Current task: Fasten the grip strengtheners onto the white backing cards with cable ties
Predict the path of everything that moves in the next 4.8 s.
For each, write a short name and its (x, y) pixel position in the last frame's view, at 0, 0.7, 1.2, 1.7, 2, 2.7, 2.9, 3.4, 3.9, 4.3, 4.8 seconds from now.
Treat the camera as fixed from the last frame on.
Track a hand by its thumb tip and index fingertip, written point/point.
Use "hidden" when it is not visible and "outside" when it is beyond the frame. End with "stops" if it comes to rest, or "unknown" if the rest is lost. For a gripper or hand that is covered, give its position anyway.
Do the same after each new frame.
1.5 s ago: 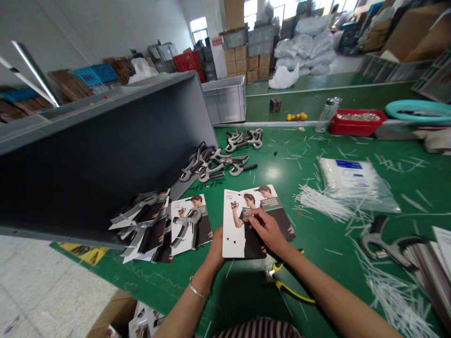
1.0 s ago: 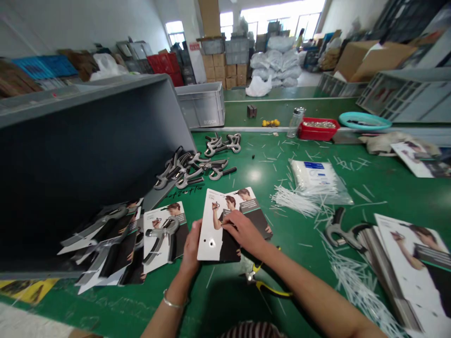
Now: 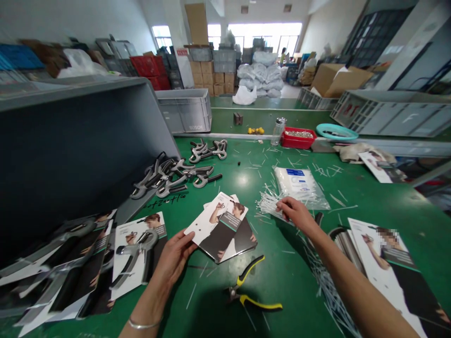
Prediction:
white printed backing card: (216, 226) (226, 247) (223, 251) (226, 254) (228, 254) (228, 257) (228, 259) (230, 258) (229, 256) (230, 235) (229, 227)
gray and black grip strengthener: (204, 180) (204, 180) (204, 180) (204, 180) (204, 180) (204, 180) (204, 180) (204, 180) (204, 180) (202, 180) (219, 180)
white cable tie: (276, 205) (240, 210) (228, 236) (227, 225) (220, 225) (213, 228) hidden hidden hidden (220, 248) (226, 244)
left hand: (196, 234)/(196, 228) (196, 229)/(201, 226) (200, 230)/(204, 227) (205, 232)/(209, 226) (202, 249)/(207, 252) (203, 244)/(209, 239) (203, 244)/(207, 236) (204, 249)/(210, 243) (202, 232)/(201, 229) (211, 248)/(209, 247) (210, 244)/(210, 246)
right hand: (278, 203)/(278, 208) (234, 213)/(236, 212) (220, 231)/(215, 229) (216, 229)/(216, 229) (216, 229)/(217, 229) (212, 230)/(209, 230) (210, 242)/(209, 235) (212, 237)/(210, 236) (211, 239)/(212, 241) (220, 185)/(215, 181) (227, 178)/(226, 177)

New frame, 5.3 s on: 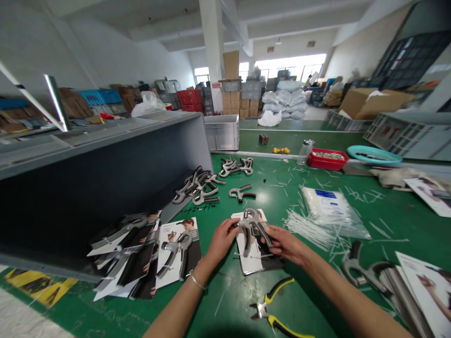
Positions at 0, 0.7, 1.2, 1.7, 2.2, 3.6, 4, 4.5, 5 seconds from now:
gray and black grip strengthener: (252, 229) (258, 238) (258, 237) (258, 237) (257, 236) stops
left hand: (240, 229)/(243, 221) (255, 228)/(257, 228) (254, 229)/(257, 230) (255, 230)/(258, 229) (254, 228)/(256, 230) (247, 254)/(250, 253) (247, 251)/(248, 251) (249, 252)/(250, 252) (247, 250)/(247, 258)
right hand: (265, 229)/(263, 235) (259, 242)/(257, 242) (258, 233)/(258, 236) (258, 237)/(259, 242) (258, 232)/(257, 235) (255, 253)/(255, 256) (257, 250)/(259, 254) (255, 250)/(258, 256) (249, 253)/(252, 256)

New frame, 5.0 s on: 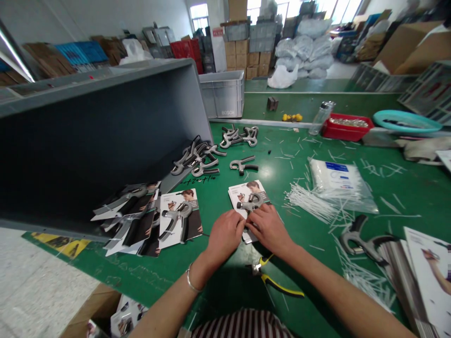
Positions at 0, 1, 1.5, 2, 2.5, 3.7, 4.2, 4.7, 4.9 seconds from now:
white printed backing card: (253, 211) (259, 213) (259, 212) (259, 212) (259, 212) (216, 197) (185, 197) stops
gray and black grip strengthener: (254, 206) (260, 212) (258, 211) (258, 209) (258, 210) (216, 196) (184, 195) stops
yellow-handled cutting pliers: (267, 271) (270, 271) (282, 216) (279, 215) (278, 218) (248, 274) (280, 264) stops
left hand: (245, 221)/(244, 227) (254, 217)/(253, 212) (251, 213)/(250, 209) (251, 213)/(249, 208) (251, 215)/(249, 210) (215, 209)/(208, 204) (220, 212)/(219, 208) (245, 213)/(236, 211) (243, 213)/(236, 211)
right hand: (247, 224)/(250, 226) (283, 287)/(275, 271) (301, 218)/(279, 203) (296, 218)/(279, 200) (285, 228)/(281, 223) (258, 290)/(250, 253) (352, 203)/(352, 210) (343, 202)/(345, 210) (353, 203)/(354, 210)

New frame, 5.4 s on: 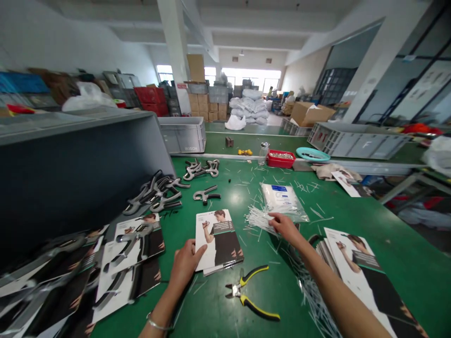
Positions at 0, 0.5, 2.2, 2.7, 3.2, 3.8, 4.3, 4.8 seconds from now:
white printed backing card: (218, 238) (208, 247) (195, 249) (197, 251) (199, 253) (201, 251) (200, 251) (197, 252)
white cable tie: hidden (251, 244) (218, 228) (214, 232) (200, 244) (206, 240) hidden hidden
left hand: (204, 244)/(199, 244) (198, 248)/(195, 244) (185, 242)/(191, 237) unknown
right hand: (269, 219)/(269, 219) (250, 235)/(248, 238) (211, 231)/(212, 231) (208, 235)/(209, 235) (200, 244)/(198, 247) (205, 242)/(206, 241) (207, 243)/(200, 246) (200, 247)/(199, 250)

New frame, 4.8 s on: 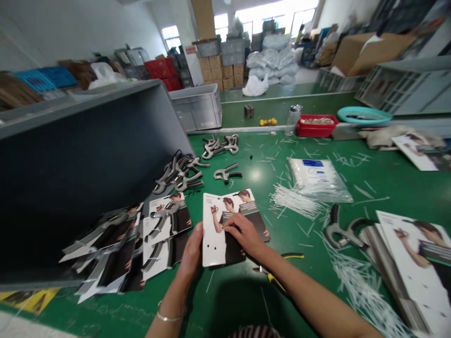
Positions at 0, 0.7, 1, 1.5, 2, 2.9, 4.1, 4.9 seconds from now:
white printed backing card: (223, 230) (234, 221) (231, 220) (241, 239) (244, 241) (244, 223) (247, 238) (250, 243)
white cable tie: hidden hidden (281, 215) (263, 232) (260, 234) (247, 209) (234, 216) hidden
left hand: (211, 226)/(213, 219) (220, 225)/(221, 218) (210, 224)/(211, 219) (212, 229)/(213, 222) (217, 228)/(217, 221) (223, 209)/(223, 204) (227, 227)/(234, 225) (228, 232)/(234, 232)
right hand: (226, 227)/(225, 230) (290, 204)/(288, 207) (279, 202)/(279, 206) (255, 222)/(258, 226) (251, 216)/(253, 224) (240, 205)/(236, 202) (233, 218)/(233, 220) (234, 219)/(231, 222)

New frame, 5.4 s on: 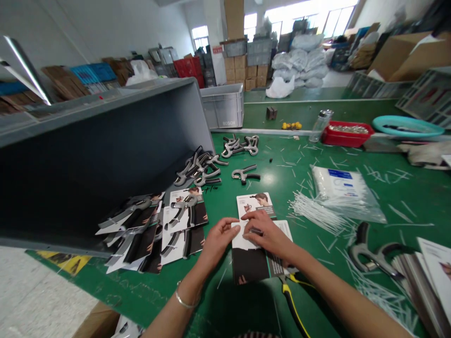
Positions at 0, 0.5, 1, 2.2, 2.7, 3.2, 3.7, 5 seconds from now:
white printed backing card: (264, 250) (255, 224) (259, 223) stops
gray and black grip strengthener: (245, 175) (244, 174) (264, 171) (259, 221) (260, 219) (259, 218) (258, 212) (255, 217)
white cable tie: hidden (256, 241) (260, 236) hidden hidden hidden hidden (252, 228)
left hand: (240, 227)/(239, 223) (243, 239)/(238, 238) (238, 230)/(233, 223) (257, 212)/(260, 213) (257, 213)/(259, 212) (258, 216)/(259, 216) (268, 228)/(271, 232) (250, 231)/(253, 230)
right hand: (245, 236)/(246, 236) (257, 173)/(250, 169) (274, 171)/(278, 176) (261, 217)/(260, 220) (261, 218)/(259, 221) (260, 216)/(259, 220) (265, 215)/(260, 207) (257, 233)/(252, 228)

